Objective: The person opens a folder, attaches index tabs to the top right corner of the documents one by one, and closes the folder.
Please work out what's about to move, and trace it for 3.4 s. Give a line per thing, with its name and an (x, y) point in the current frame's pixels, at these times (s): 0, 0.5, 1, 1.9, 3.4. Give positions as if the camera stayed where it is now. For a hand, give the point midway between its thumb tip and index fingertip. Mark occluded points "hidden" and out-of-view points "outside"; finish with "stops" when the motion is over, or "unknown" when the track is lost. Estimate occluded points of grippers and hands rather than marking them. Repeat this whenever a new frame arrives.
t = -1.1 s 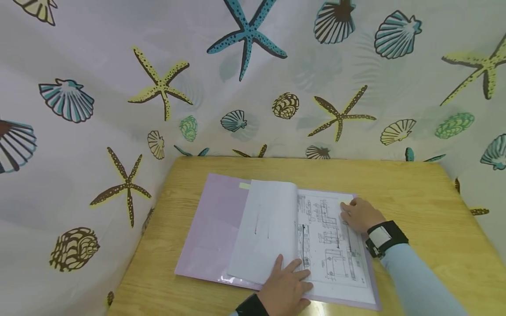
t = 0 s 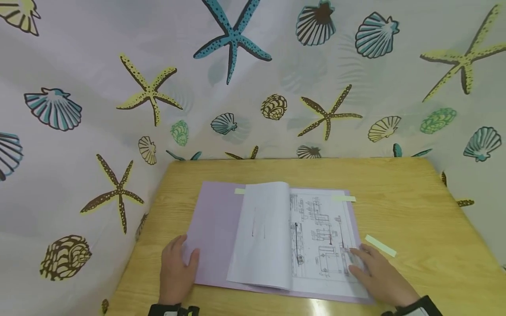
purple document folder: (277, 241) (277, 241) (277, 240) (282, 232) (293, 234)
left hand: (198, 239) (187, 240) (184, 239) (213, 233) (280, 262)
right hand: (345, 252) (351, 245) (350, 245) (335, 236) (325, 238)

